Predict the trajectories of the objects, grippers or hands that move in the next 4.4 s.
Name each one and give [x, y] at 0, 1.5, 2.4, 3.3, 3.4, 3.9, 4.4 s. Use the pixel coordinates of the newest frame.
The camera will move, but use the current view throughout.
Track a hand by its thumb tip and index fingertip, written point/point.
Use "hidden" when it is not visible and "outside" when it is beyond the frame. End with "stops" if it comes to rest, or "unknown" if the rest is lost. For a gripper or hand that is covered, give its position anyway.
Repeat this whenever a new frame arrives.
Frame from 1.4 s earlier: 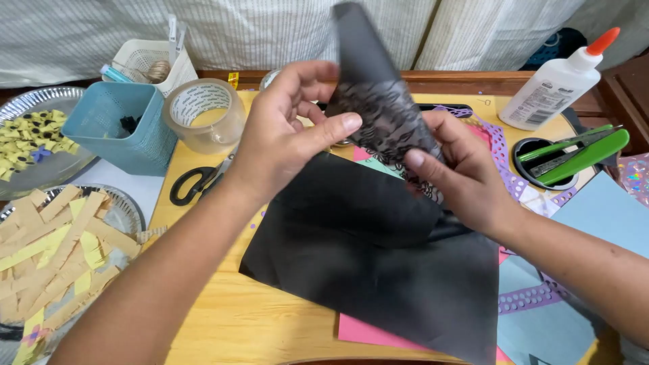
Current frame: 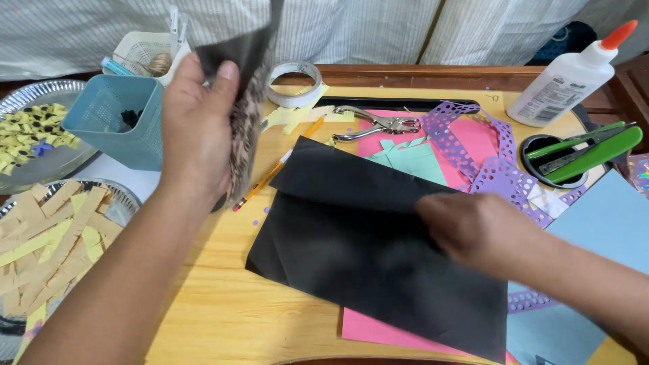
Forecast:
small black sheet with lace pattern: [246, 106] [345, 259] [315, 238] [321, 241] stops
large plain black sheet: [380, 243] [417, 211] [403, 218] [402, 212] [402, 214] stops
left hand: [234, 67]/[234, 49] [335, 203]/[328, 195] [300, 184]/[281, 186] [299, 233]/[307, 195] [299, 232]/[310, 199] [299, 235]/[314, 207] [302, 233]/[315, 205]
right hand: [432, 222]/[445, 229] [382, 245]/[366, 168] [352, 251]/[324, 191] [388, 209]/[373, 127] [385, 202]/[375, 123] [384, 207]/[368, 132] [385, 203]/[369, 130]

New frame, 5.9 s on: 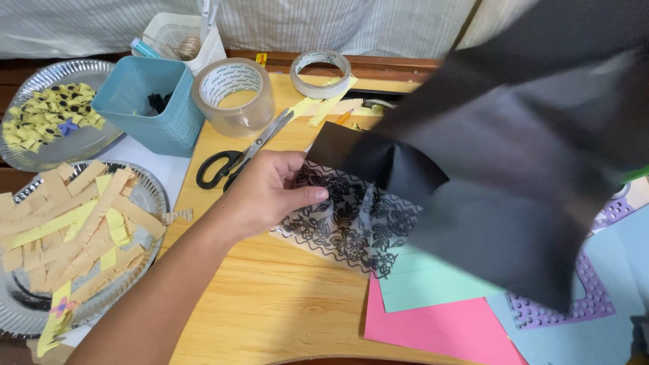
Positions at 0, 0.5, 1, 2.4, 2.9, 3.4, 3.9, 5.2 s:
small black sheet with lace pattern: [360, 201] [359, 177] [363, 132] [384, 133] [394, 131] [403, 117] [426, 109] [391, 112]
left hand: [327, 197]/[329, 187] [325, 179]/[330, 164] [327, 148]/[327, 126] [347, 159]/[334, 168] [351, 130]/[335, 150] [364, 111]/[346, 130] [423, 110]/[391, 116] [392, 82]/[386, 81]

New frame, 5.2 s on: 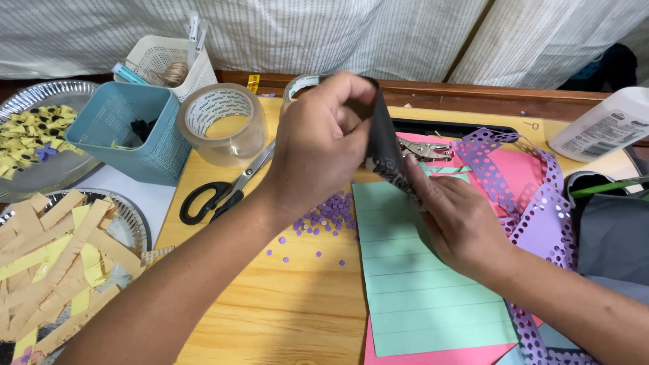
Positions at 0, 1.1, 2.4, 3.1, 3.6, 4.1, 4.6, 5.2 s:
small black sheet with lace pattern: [385, 147] [369, 178] [418, 197] [415, 189] [412, 195] [407, 193] [408, 189] [410, 201]
left hand: [386, 118]/[379, 117] [369, 179]/[382, 160] [395, 191]/[404, 188] [394, 195]/[397, 178] [388, 193]/[398, 174] [393, 189]/[397, 174] [399, 187]/[398, 172] [386, 181]/[399, 189]
right hand: [417, 204]/[412, 161] [456, 197]/[408, 191] [485, 141]/[462, 128] [484, 145]/[474, 128] [488, 144]/[483, 133] [487, 144]/[485, 134] [492, 145]/[489, 133] [470, 212]/[433, 173]

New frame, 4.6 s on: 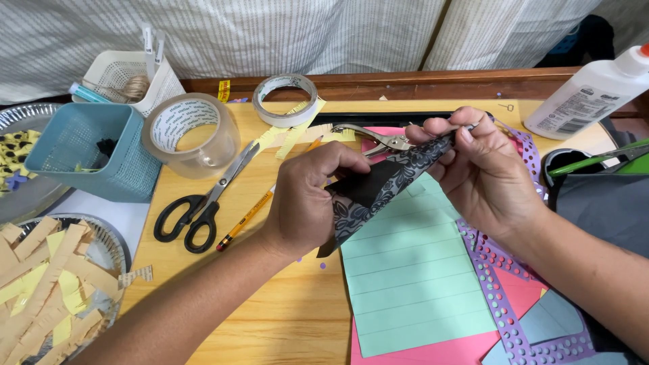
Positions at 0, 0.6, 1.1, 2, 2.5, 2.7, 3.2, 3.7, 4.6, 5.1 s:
small black sheet with lace pattern: [380, 187] [384, 198] [390, 239] [399, 183] [391, 182] [387, 180] [377, 130] [380, 129] [384, 137] [375, 154]
left hand: [370, 186]/[367, 171] [356, 181]/[369, 188] [373, 218]/[383, 229] [374, 177]/[364, 158] [362, 178]/[354, 183] [351, 175]/[350, 188] [333, 140]/[331, 144] [330, 147]/[331, 155] [320, 165]/[332, 167] [319, 158]/[331, 168]
right hand: [461, 134]/[457, 123] [448, 203]/[409, 166] [441, 278]/[410, 257] [415, 197]/[403, 186] [429, 190]/[408, 174] [429, 186]/[412, 168] [461, 141]/[458, 110] [459, 140]/[438, 111] [445, 146]/[429, 153] [429, 173]/[420, 178]

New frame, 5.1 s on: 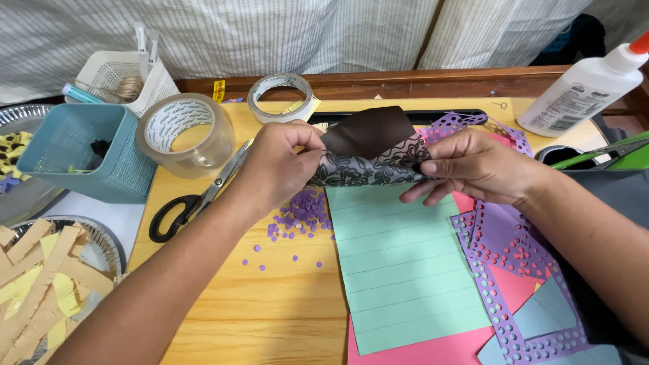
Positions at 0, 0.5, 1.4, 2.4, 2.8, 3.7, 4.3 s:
small black sheet with lace pattern: [370, 152] [375, 144] [370, 156] [368, 160] [371, 155] [391, 207] [384, 149]
left hand: [315, 156]/[327, 167] [334, 131]/[336, 141] [332, 140]/[339, 152] [342, 141]/[347, 155] [348, 144]/[350, 156] [355, 188]/[366, 189] [359, 122]/[358, 129]
right hand: [424, 171]/[415, 176] [422, 172]/[404, 177] [410, 182]/[393, 185] [404, 174]/[389, 130] [413, 169]/[391, 122] [423, 189]/[417, 150] [432, 159]/[411, 119]

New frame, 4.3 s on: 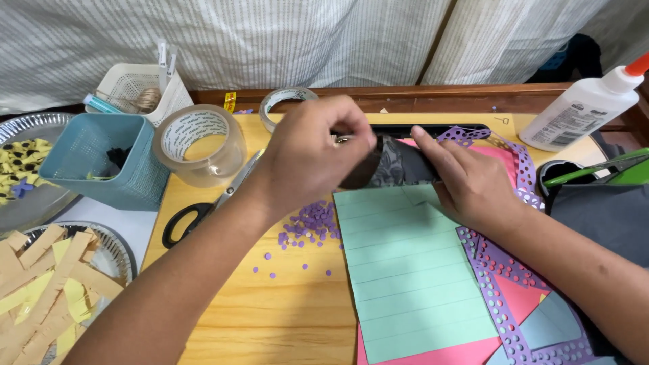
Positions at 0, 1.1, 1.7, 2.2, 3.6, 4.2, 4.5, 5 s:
small black sheet with lace pattern: [393, 164] [449, 94] [434, 106] [428, 110] [498, 85] [458, 133] [446, 128] [436, 132]
wide roll of clear packing tape: [200, 145] [200, 145] [200, 145] [200, 145] [373, 191] [432, 224] stops
left hand: [372, 139]/[371, 146] [262, 12]/outside [298, 109]/[300, 104] [202, 62]/[199, 88] [338, 193]/[368, 180] [365, 209]/[398, 183] [378, 227]/[391, 208] [380, 221]/[384, 216]
right hand: [439, 173]/[419, 135] [443, 136]/[443, 148] [433, 157]/[409, 137] [428, 160]/[406, 146] [466, 138]/[453, 123] [447, 169]/[433, 176] [441, 168]/[432, 175] [436, 171]/[428, 173]

